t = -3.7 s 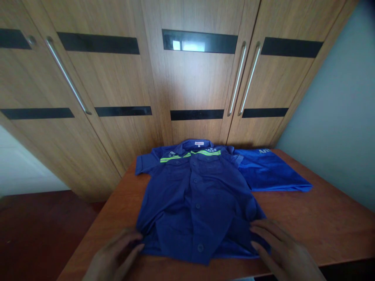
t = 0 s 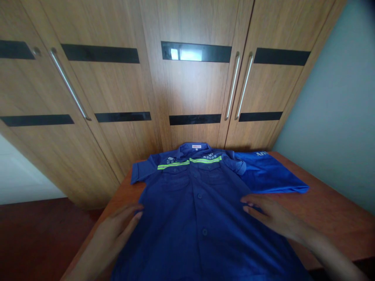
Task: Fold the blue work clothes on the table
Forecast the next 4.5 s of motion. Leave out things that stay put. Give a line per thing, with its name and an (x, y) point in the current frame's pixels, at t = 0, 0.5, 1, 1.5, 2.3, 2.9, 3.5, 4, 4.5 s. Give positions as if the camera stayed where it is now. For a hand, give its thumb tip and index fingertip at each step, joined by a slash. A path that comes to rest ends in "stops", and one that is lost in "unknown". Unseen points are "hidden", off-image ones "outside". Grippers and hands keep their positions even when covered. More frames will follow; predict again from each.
left hand: (151, 208)/(153, 202) (167, 199)/(166, 184) (187, 202)/(190, 190) (195, 185)/(198, 184) (195, 181)/(197, 175) (192, 186)/(197, 173) (184, 170)/(190, 162) (181, 159)/(185, 153) (181, 159)/(182, 160)
right hand: (246, 210)/(239, 204) (217, 198)/(216, 185) (193, 213)/(194, 195) (204, 191)/(201, 179) (199, 194)/(194, 183) (200, 196)/(195, 190) (187, 260)/(180, 225) (188, 255)/(181, 246) (187, 236)/(181, 215)

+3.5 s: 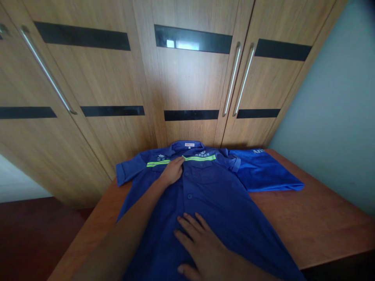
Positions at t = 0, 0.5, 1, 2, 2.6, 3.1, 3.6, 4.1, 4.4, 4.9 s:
left hand: (180, 168)/(185, 160) (176, 157)/(181, 151) (176, 157)/(178, 158) (182, 149)/(186, 149) (187, 153)/(185, 151) (177, 154)/(181, 152) (174, 158)/(179, 159) (171, 163)/(180, 160) (169, 171)/(170, 165) (175, 177)/(176, 169)
right hand: (182, 267)/(175, 228) (183, 259)/(175, 250) (182, 240)/(176, 217) (176, 236)/(173, 226) (177, 238)/(172, 227) (177, 238)/(172, 228) (181, 238)/(175, 227) (184, 254)/(176, 222) (184, 257)/(175, 222) (183, 187)/(181, 176)

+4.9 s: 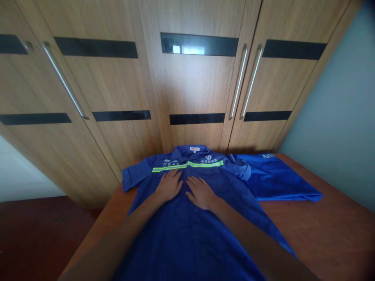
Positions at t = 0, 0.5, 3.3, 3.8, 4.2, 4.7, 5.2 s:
blue work shirt with reflective stripe: (198, 208) (198, 208) hidden (194, 217) (192, 212) stops
left hand: (181, 181)/(182, 173) (175, 214)/(175, 195) unknown
right hand: (188, 192)/(187, 181) (194, 206)/(194, 187) unknown

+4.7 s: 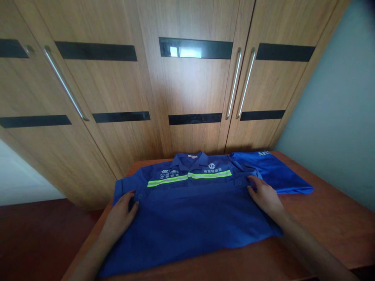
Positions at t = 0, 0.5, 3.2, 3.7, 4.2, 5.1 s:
left hand: (137, 200)/(136, 195) (161, 242)/(165, 216) unknown
right hand: (249, 186)/(246, 178) (222, 227)/(217, 207) (271, 224)/(269, 214) (278, 236)/(274, 221) (242, 210)/(237, 195) unknown

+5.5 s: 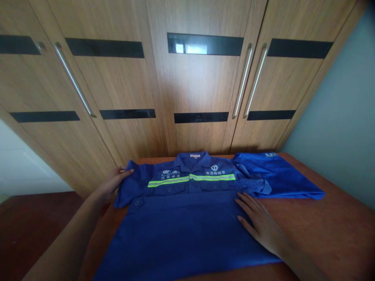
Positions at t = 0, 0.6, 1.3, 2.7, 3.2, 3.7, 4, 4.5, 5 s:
blue work shirt with reflective stripe: (192, 213) (193, 212) (193, 212) (178, 212) (178, 212) (178, 212) (179, 211) (180, 210) (182, 207)
left hand: (135, 170)/(134, 170) (144, 221)/(152, 222) (156, 214)/(159, 216) (139, 217)/(145, 197) (140, 217)/(145, 197) (139, 218)/(145, 197) (138, 218)/(145, 198) (198, 187)/(202, 178) (221, 185)/(219, 172)
right hand: (240, 219)/(234, 201) (240, 218)/(235, 201) (240, 218)/(235, 201) (238, 189)/(233, 185) (242, 170)/(249, 179) unknown

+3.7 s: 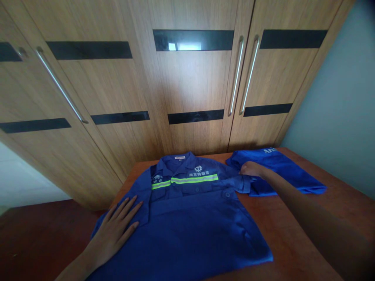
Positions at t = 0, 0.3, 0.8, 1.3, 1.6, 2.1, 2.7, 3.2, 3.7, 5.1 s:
blue work shirt with reflective stripe: (178, 216) (178, 215) (179, 215) (180, 212) (181, 211) (182, 212) (182, 212) (184, 207) (185, 203) (186, 202)
left hand: (137, 225)/(142, 203) (136, 226)/(142, 204) (196, 189)/(200, 180) (221, 186)/(218, 172) (216, 184)/(212, 170) (199, 184)/(202, 175) (160, 173)/(158, 167) (171, 160)/(171, 160) (172, 156)/(171, 155) (172, 159)/(172, 156)

